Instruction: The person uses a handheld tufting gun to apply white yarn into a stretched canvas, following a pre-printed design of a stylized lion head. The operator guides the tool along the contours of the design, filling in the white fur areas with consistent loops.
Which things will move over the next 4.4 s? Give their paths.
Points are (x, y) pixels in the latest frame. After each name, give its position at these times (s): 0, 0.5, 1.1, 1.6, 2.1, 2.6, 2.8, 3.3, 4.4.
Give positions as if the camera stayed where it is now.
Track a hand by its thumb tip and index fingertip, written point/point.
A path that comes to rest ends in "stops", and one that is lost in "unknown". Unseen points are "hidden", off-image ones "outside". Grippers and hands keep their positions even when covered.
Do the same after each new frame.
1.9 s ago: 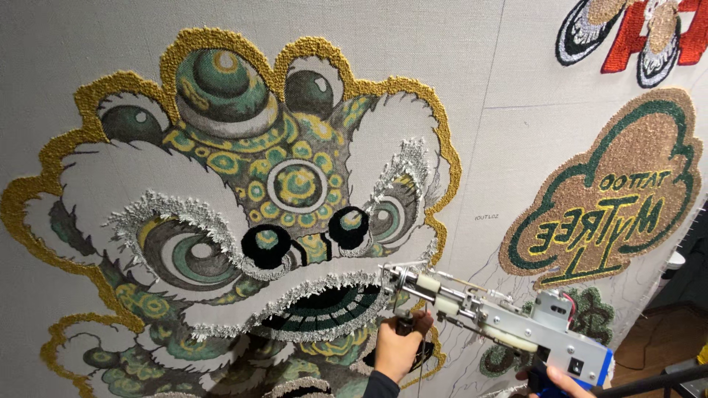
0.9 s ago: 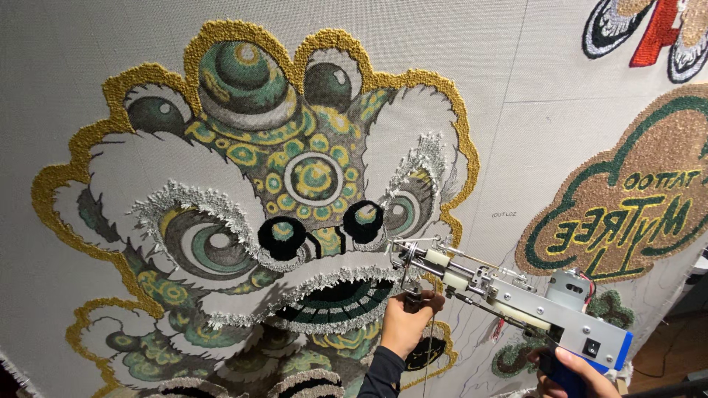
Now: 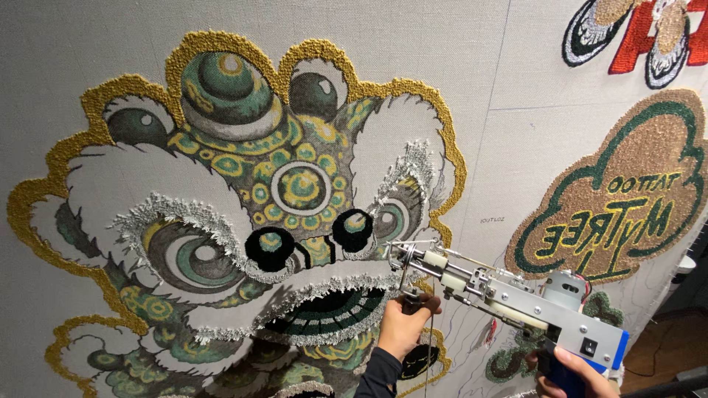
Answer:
silver and blue tufting gun: (522, 306) (534, 275) (517, 250) (507, 254) (512, 260) (503, 249) (500, 247) (465, 235) (484, 228)
left hand: (435, 301)/(435, 304) (437, 262)/(439, 265) (430, 246)/(426, 251) (428, 253)/(423, 258) (431, 258)/(429, 264) (427, 252)/(425, 257) (423, 251)/(422, 257) (403, 231)/(403, 235) (411, 223)/(415, 216)
right hand: (560, 350)/(534, 361) (553, 318)/(525, 322) (532, 291)/(515, 298) (520, 291)/(509, 300) (528, 298)/(518, 309) (516, 285)/(503, 296) (509, 282)/(496, 294) (453, 271)/(458, 278) (480, 261)/(478, 264)

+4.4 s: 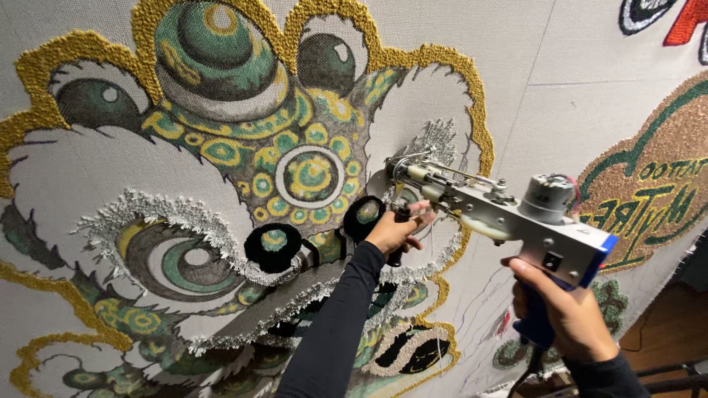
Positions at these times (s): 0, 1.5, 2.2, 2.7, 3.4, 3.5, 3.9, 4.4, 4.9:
silver and blue tufting gun: (515, 226) (524, 227) (495, 212) (516, 198) (570, 216) (563, 222) (548, 222) (516, 213) (491, 208)
left hand: (424, 218)/(426, 208) (436, 225)/(433, 226) (414, 196)/(413, 199) (425, 194)/(429, 183) (458, 218)/(457, 224) (459, 221)/(455, 228) (451, 230)/(447, 233) (426, 212)/(425, 214) (408, 201)/(406, 206)
right hand: (520, 269)/(514, 271) (534, 271)/(524, 278) (489, 249)/(490, 256) (521, 240)/(513, 246) (598, 265)/(566, 269) (587, 268)/(567, 278) (573, 267)/(554, 277) (518, 257)/(521, 268) (491, 246)/(486, 262)

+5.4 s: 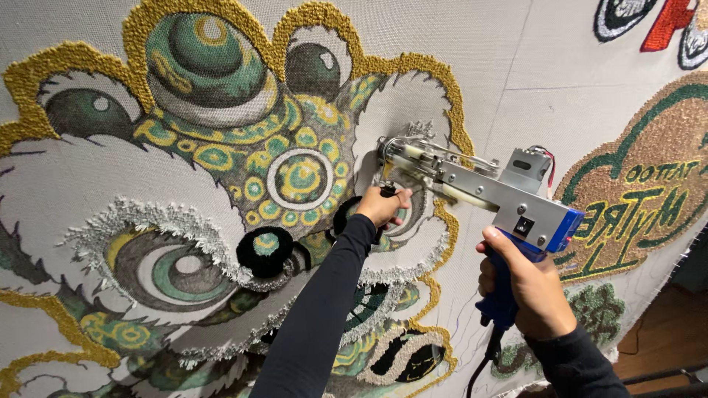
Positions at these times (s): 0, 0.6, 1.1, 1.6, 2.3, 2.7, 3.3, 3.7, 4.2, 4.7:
silver and blue tufting gun: (493, 196) (541, 204) (548, 226) (527, 227) (469, 233) (473, 224) (480, 207) (499, 199) (558, 207) (533, 220)
left hand: (407, 191)/(405, 197) (446, 210)/(449, 205) (455, 233)/(451, 235) (438, 238)/(437, 237) (408, 214)/(405, 216) (405, 207)/(403, 211) (405, 193)/(399, 208) (414, 195)/(418, 190) (455, 212)/(452, 213) (448, 228)/(444, 234)
right hand: (491, 233)/(485, 249) (563, 246)/(549, 261) (571, 269)/(554, 286) (544, 273)/(524, 282) (470, 274)/(480, 275) (470, 264)/(471, 268) (477, 242)/(473, 257) (504, 237)/(490, 245) (579, 252)/(544, 255) (557, 263)/(527, 270)

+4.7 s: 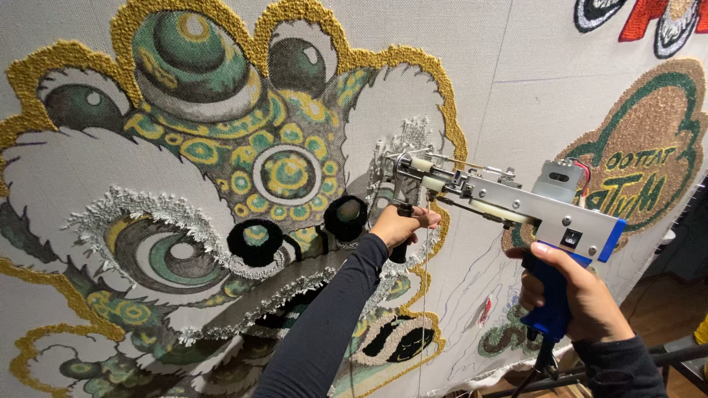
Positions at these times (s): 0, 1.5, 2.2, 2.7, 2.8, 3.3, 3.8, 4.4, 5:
silver and blue tufting gun: (520, 207) (486, 175) (546, 184) (531, 203) (529, 203) (522, 207) (495, 203) (469, 206) (471, 193)
left hand: (437, 216)/(434, 223) (408, 169)/(404, 176) (445, 192)/(446, 192) (433, 215)/(438, 218) (432, 216)/(440, 217) (435, 219)/(435, 223) (414, 204)/(411, 207) (390, 196)/(381, 201) (399, 178)/(395, 188)
right hand: (541, 250)/(513, 257) (480, 209)/(472, 227) (566, 230)/(532, 234) (552, 247)/(525, 257) (550, 248)/(520, 255) (540, 248)/(512, 256) (496, 244)/(485, 254) (456, 234)/(450, 252) (464, 224)/(461, 240)

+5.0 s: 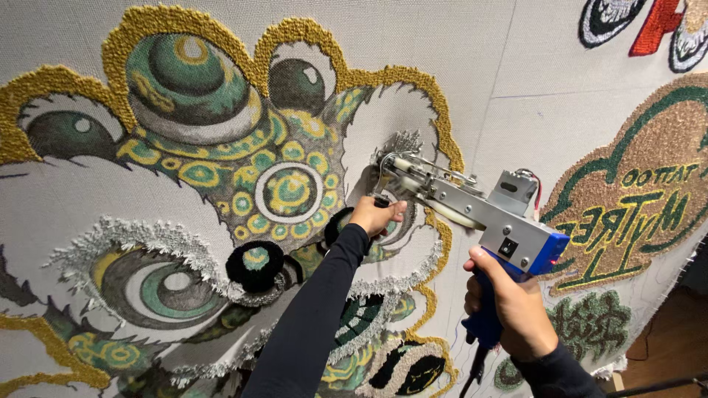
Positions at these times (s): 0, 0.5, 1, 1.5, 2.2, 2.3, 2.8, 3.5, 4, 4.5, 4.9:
silver and blue tufting gun: (480, 218) (492, 197) (551, 206) (574, 212) (564, 223) (564, 222) (552, 215) (499, 199) (506, 191) (560, 206) (593, 230)
left hand: (404, 202)/(400, 212) (411, 186)/(407, 197) (449, 210)/(453, 211) (464, 219)/(457, 222) (462, 233)/(457, 236) (462, 232)/(454, 234) (457, 225)/(447, 232) (418, 197)/(413, 205) (423, 186)/(418, 194) (459, 210)/(459, 208) (473, 232)/(470, 232)
right hand: (477, 253)/(474, 269) (490, 234)/(481, 250) (576, 249)/(539, 252) (601, 261)/(557, 264) (589, 272)/(550, 276) (589, 270)/(548, 274) (578, 260)/(549, 270) (498, 237)/(493, 252) (508, 227)/(502, 242) (582, 251)/(544, 253) (620, 282)/(574, 283)

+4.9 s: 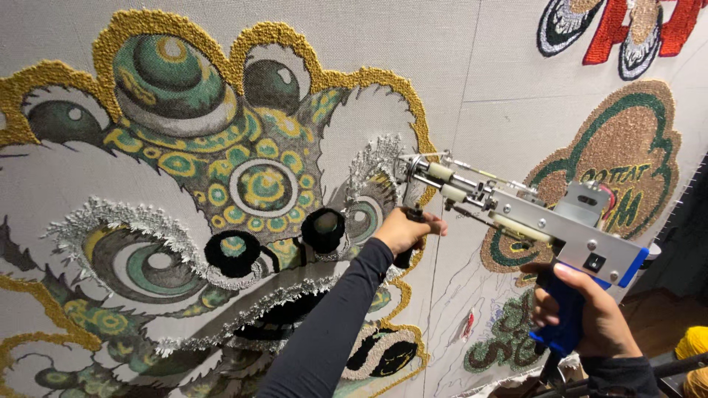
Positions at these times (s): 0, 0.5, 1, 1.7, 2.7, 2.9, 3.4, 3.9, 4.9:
silver and blue tufting gun: (542, 224) (503, 297) (472, 334) (483, 354) (536, 373) (526, 370) (511, 359) (496, 307) (322, 343)
white yarn strand: (431, 298) (431, 298) (431, 298) (431, 298) (431, 298) (431, 298) (431, 298) (413, 380) (536, 130)
left hand: (439, 226)/(437, 226) (403, 299)/(415, 293) (390, 334)/(394, 334) (402, 359)/(398, 361) (455, 397)/(428, 360) (444, 387)/(434, 376) (415, 387)/(417, 377) (405, 345)/(410, 335) outside/(273, 386)
right hand: (560, 270)/(523, 272) (538, 322)/(501, 344) (526, 352)/(495, 380) (539, 369)/(497, 394) (597, 393)/outside outside (636, 395)/(538, 396) outside (529, 118)/(504, 117)

